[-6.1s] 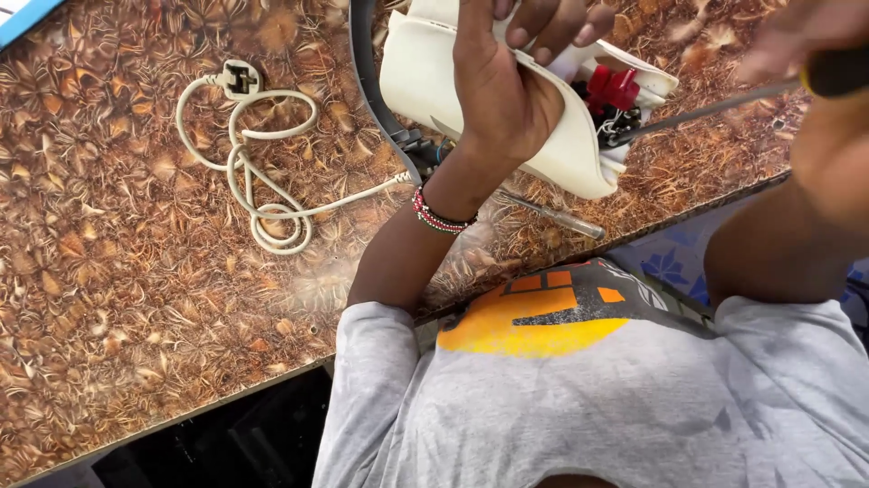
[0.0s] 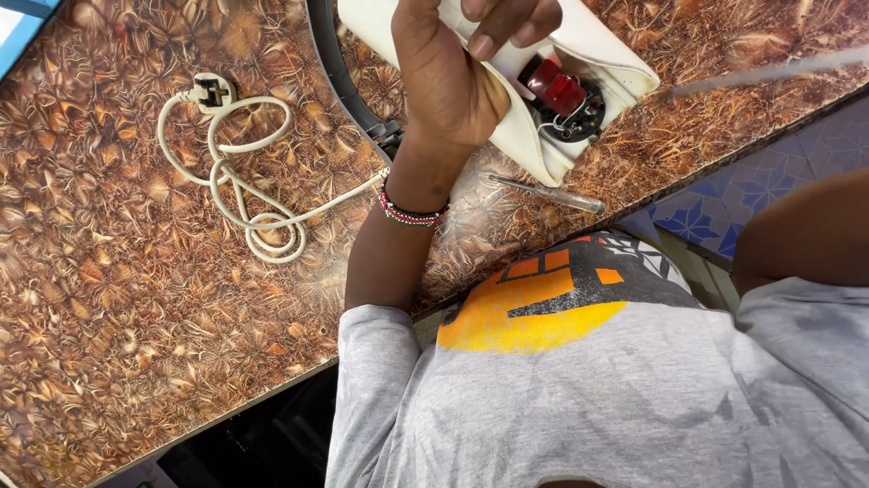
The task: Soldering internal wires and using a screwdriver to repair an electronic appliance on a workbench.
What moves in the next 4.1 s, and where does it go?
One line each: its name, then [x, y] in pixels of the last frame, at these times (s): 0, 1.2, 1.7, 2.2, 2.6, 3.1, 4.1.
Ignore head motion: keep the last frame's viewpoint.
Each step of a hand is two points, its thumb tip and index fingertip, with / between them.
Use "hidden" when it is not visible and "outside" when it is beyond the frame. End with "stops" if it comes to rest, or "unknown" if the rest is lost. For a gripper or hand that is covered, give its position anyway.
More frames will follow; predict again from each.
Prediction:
white plastic iron body with red part: [509, 68] [497, 50] [489, 53] [482, 59] [464, 57] [485, 35] outside
screwdriver with black and yellow handle: hidden [731, 45] [719, 21] [688, 75] [670, 107] [655, 104] [734, 136]
left hand: outside/[463, 5] outside/[474, 5] outside/[467, 8] outside/[461, 15] outside outside outside

